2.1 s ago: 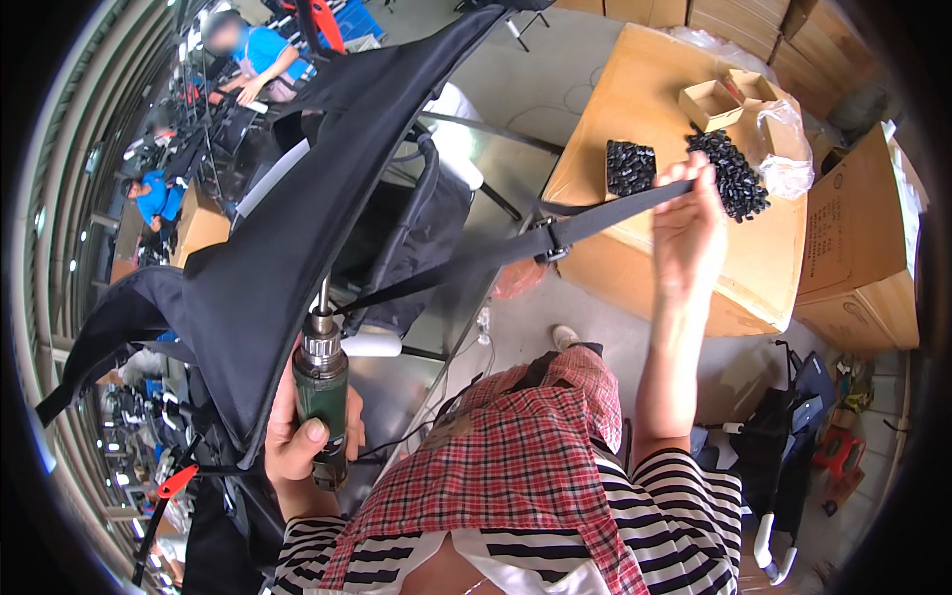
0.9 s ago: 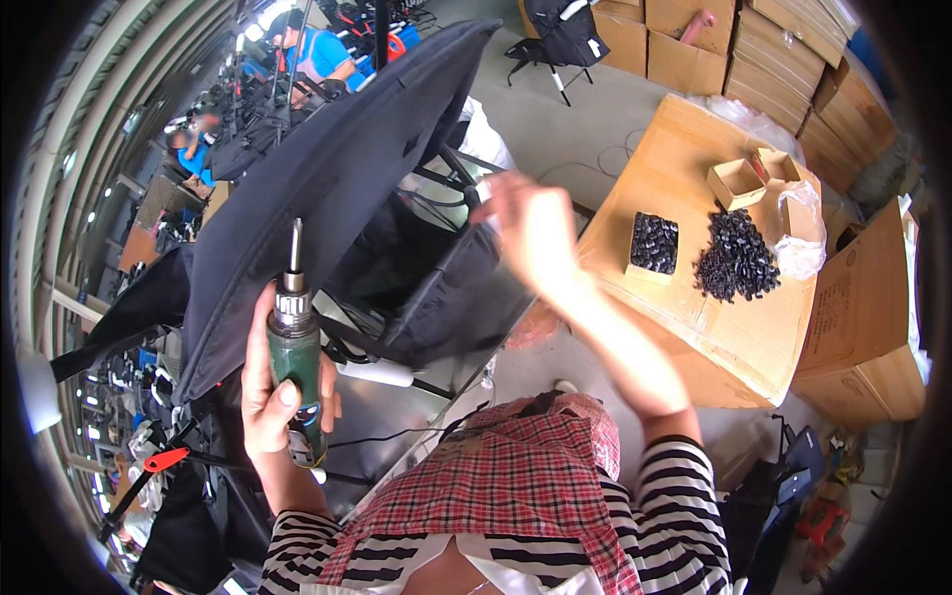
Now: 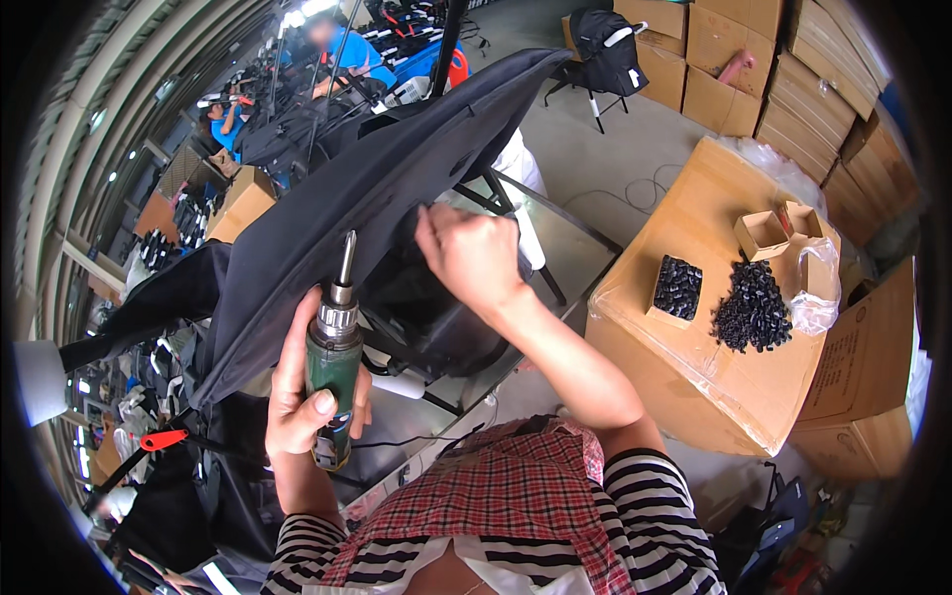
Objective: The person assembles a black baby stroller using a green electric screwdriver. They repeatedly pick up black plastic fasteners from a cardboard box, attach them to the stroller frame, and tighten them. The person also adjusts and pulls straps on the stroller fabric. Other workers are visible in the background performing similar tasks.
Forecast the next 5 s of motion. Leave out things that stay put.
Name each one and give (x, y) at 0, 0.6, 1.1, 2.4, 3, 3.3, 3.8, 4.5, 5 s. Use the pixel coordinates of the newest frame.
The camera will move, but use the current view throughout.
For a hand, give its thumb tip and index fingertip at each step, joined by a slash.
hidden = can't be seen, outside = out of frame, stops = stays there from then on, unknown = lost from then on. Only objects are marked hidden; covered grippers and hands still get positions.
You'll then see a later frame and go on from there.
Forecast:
green electric screwdriver: (333, 372) (335, 362) (345, 356) (415, 497) (447, 530) (426, 499) (396, 445) (411, 419) (422, 398)
black baby stroller: (379, 238) (379, 226) (385, 214) (447, 291) (282, 413) (280, 435) (247, 460) stops
black baby stroller: hidden hidden hidden hidden hidden hidden (286, 141) (319, 135) (313, 160)
left hand: (327, 399)/(308, 287) (330, 390)/(313, 280) (341, 387)/(327, 278) (437, 494)/(428, 465) (439, 493)/(433, 480) (440, 502)/(428, 486) (406, 452)/(388, 434) (412, 391)/(400, 397) (432, 397)/(419, 393)
right hand: (426, 212)/(444, 230) (447, 183)/(463, 202) (478, 168)/(506, 139) (602, 188)/(603, 190) (358, 233)/(353, 255) (320, 309)/(319, 333) (329, 290)/(339, 296) (374, 73)/(383, 78) (316, 196)/(333, 197)

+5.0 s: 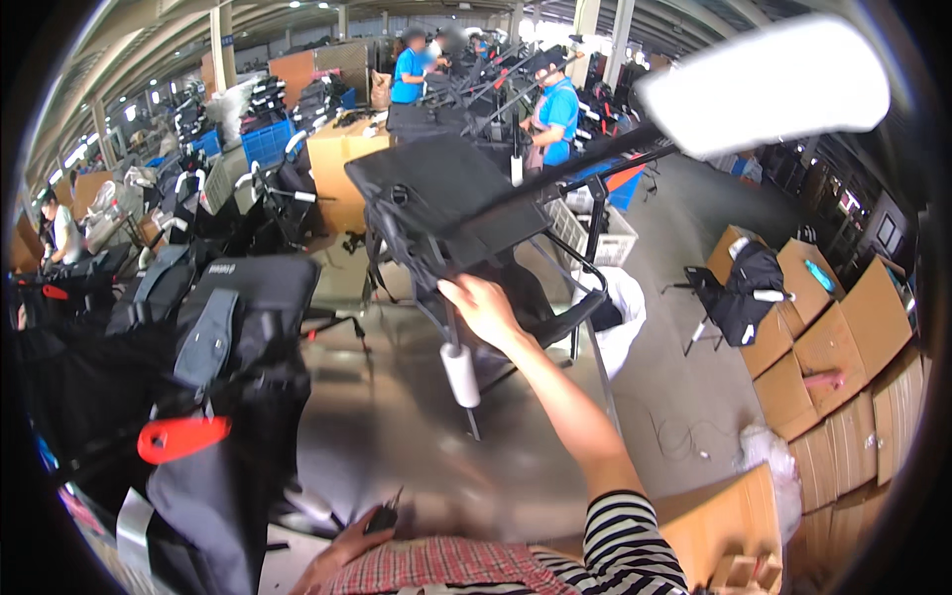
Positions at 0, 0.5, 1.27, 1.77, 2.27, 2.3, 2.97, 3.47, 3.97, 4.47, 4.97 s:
green electric screwdriver: (381, 521) (355, 588) outside outside outside outside outside outside outside outside outside
black baby stroller: (469, 231) (466, 355) (471, 374) stops
small black plastic fastener: hidden hidden hidden hidden hidden hidden outside (625, 590) (594, 570) (478, 581) (422, 583)
left hand: (393, 534)/(379, 507) outside/(363, 570) outside/(392, 592) outside/(413, 594) outside outside outside outside outside outside outside/(385, 591)
right hand: (445, 287)/(459, 297) (465, 498)/(491, 488) unknown

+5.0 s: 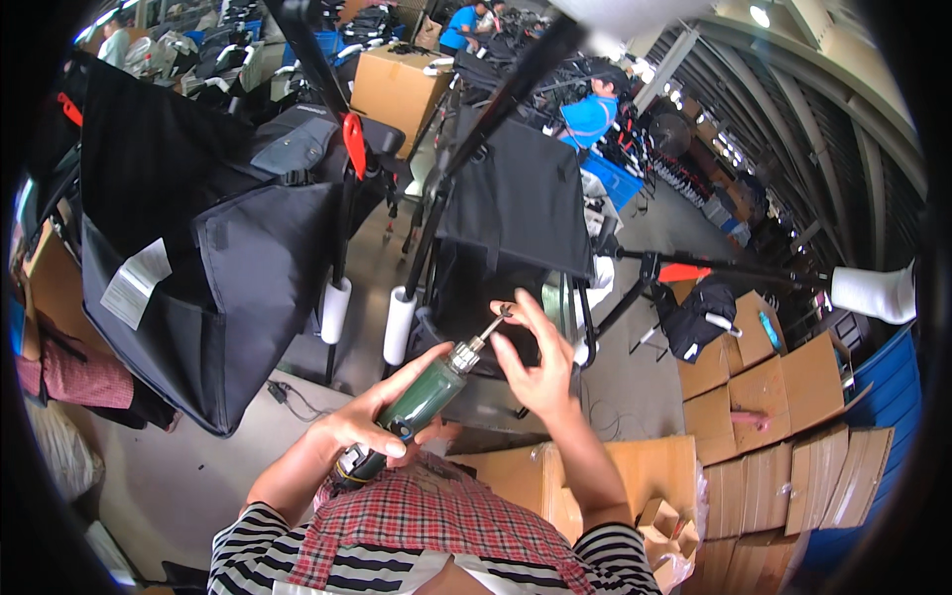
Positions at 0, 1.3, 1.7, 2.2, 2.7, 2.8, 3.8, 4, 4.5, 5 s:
green electric screwdriver: (422, 399) (365, 339) (363, 348) (364, 348) (375, 286) (400, 270) (390, 267) (379, 284) (344, 334) (368, 333)
black baby stroller: (506, 238) (510, 241) (503, 252) (506, 245) (515, 232) (511, 234) (559, 216) (544, 229) (527, 322) (514, 334)
small black plastic fastener: (507, 309) (416, 228) hidden hidden hidden hidden hidden hidden (361, 147) (427, 200)
left hand: (405, 456)/(444, 349) (346, 389)/(382, 292) (347, 400)/(382, 303) (344, 400)/(382, 300) (383, 325)/(378, 234) (414, 298)/(397, 218) (414, 310)/(383, 215) (400, 328)/(365, 220) (355, 413)/(327, 255) (363, 399)/(371, 262)
right hand: (497, 332)/(518, 293) (489, 135)/(494, 135) (476, 145)/(477, 144) (480, 144)/(484, 140) (495, 299)/(487, 288) (470, 347)/(458, 326) (512, 110)/(519, 91) (607, 146)/(621, 90) (502, 482)/(488, 417) (570, 358)/(602, 309)

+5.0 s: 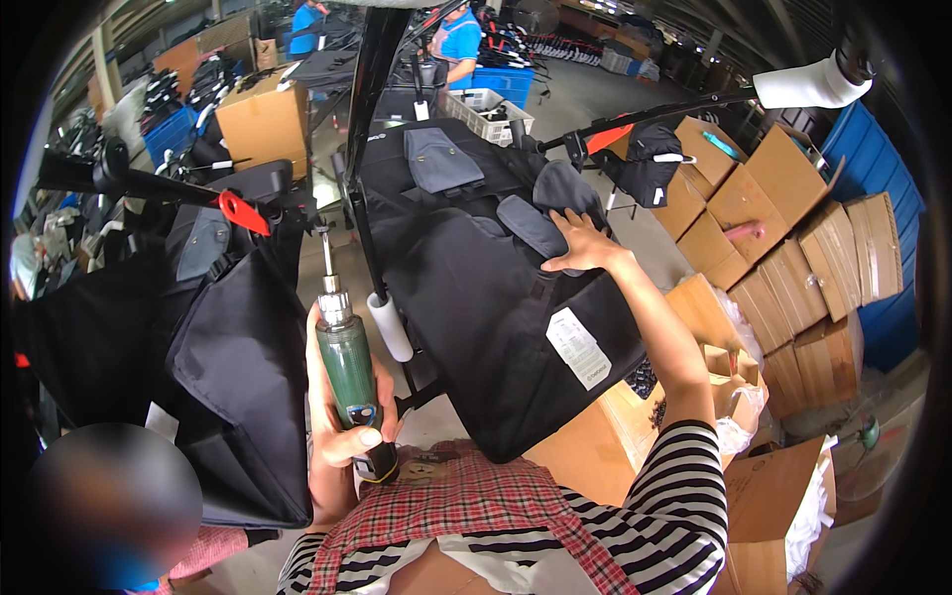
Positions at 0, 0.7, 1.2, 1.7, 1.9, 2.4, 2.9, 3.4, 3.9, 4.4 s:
green electric screwdriver: (348, 372) (343, 346) (331, 345) (331, 346) (330, 343) (368, 363) (392, 334) (420, 332) (425, 393) (489, 381)
black baby stroller: (483, 275) (490, 275) (476, 259) (469, 228) (474, 227) (481, 226) (485, 229) (495, 230) (496, 263) (496, 263)
small black plastic fastener: (323, 228) (317, 209) (296, 212) (295, 205) (294, 184) (359, 147) (392, 121) (396, 113) hidden hidden
left hand: (378, 431)/(314, 308) (370, 404)/(310, 289) (357, 397)/(299, 293) (366, 399)/(296, 279) (369, 408)/(293, 275) (432, 442)/(330, 270) (471, 401)/(353, 241) (484, 394)/(378, 231) (439, 482)/(404, 298) (486, 467)/(488, 319)
right hand: (544, 270)/(548, 210) (544, 182)/(550, 188) (408, 107)/(399, 72) (420, 71)/(401, 51) (387, 149)/(357, 94) (402, 101)/(388, 67) (423, 107)/(383, 63) (427, 110)/(397, 71) (527, 166)/(515, 121) (657, 363)/(658, 360)

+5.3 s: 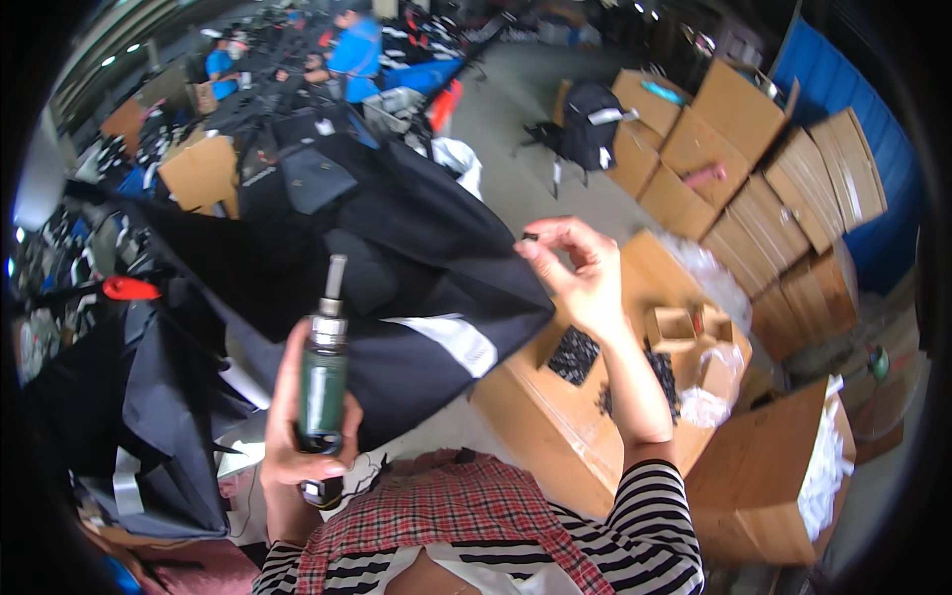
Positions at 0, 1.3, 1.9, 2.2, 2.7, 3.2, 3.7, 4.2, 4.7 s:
green electric screwdriver: (321, 394) (201, 423) (174, 408) (193, 392) (185, 363) (141, 309) (125, 284) (139, 263) (147, 258)
black baby stroller: (350, 275) (350, 275) (361, 274) (384, 262) (368, 243) (350, 250) (365, 241) (358, 239) (349, 235)
small black plastic fastener: (530, 237) (151, 258) (114, 302) (142, 287) (124, 265) (92, 237) (60, 203) (81, 171) (85, 167)
left hand: (345, 466)/(297, 320) (237, 517)/(185, 347) (198, 448)/(148, 361) (219, 429)/(166, 349) (214, 387)/(153, 330) (159, 331)/(120, 281) (154, 292)/(91, 266) (173, 279)/(108, 237) (178, 267)/(114, 233)
right hand: (526, 252)/(530, 240) (200, 304)/(158, 264) (146, 288)/(141, 282) (234, 227)/(226, 196) (185, 198)/(169, 185) (164, 228)/(142, 203) (198, 195)/(196, 185) (191, 206)/(200, 200) (157, 194)/(156, 152)

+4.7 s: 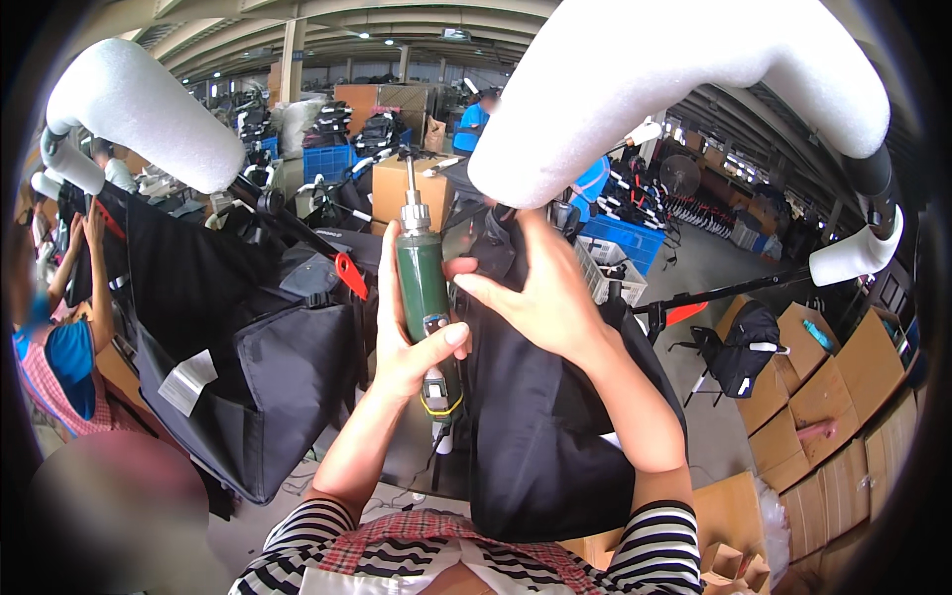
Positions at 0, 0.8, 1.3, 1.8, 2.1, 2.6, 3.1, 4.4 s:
green electric screwdriver: (422, 287) (431, 398) (443, 402) (424, 413) (404, 466) (396, 496) (387, 528) (454, 488)
black baby stroller: (558, 372) (543, 379) (544, 377) (555, 389) (576, 379) (516, 393) (493, 394) (481, 394)
small black plastic fastener: (408, 152) (469, 277) (474, 276) hidden hidden hidden hidden hidden
left hand: (465, 329)/(387, 229) (461, 458)/(428, 339) (472, 452)/(442, 339) (412, 452)/(446, 365) (404, 498)/(409, 433) (406, 536)/(405, 498) (390, 553)/(405, 529) (412, 528)/(471, 459)
right hand: (481, 253)/(501, 218) (486, 274)/(484, 249) (487, 275)/(485, 235) (486, 293)/(485, 252) (509, 399)/(506, 379) (584, 367)/(634, 345) (591, 467)/(587, 459) (502, 522)/(494, 513)

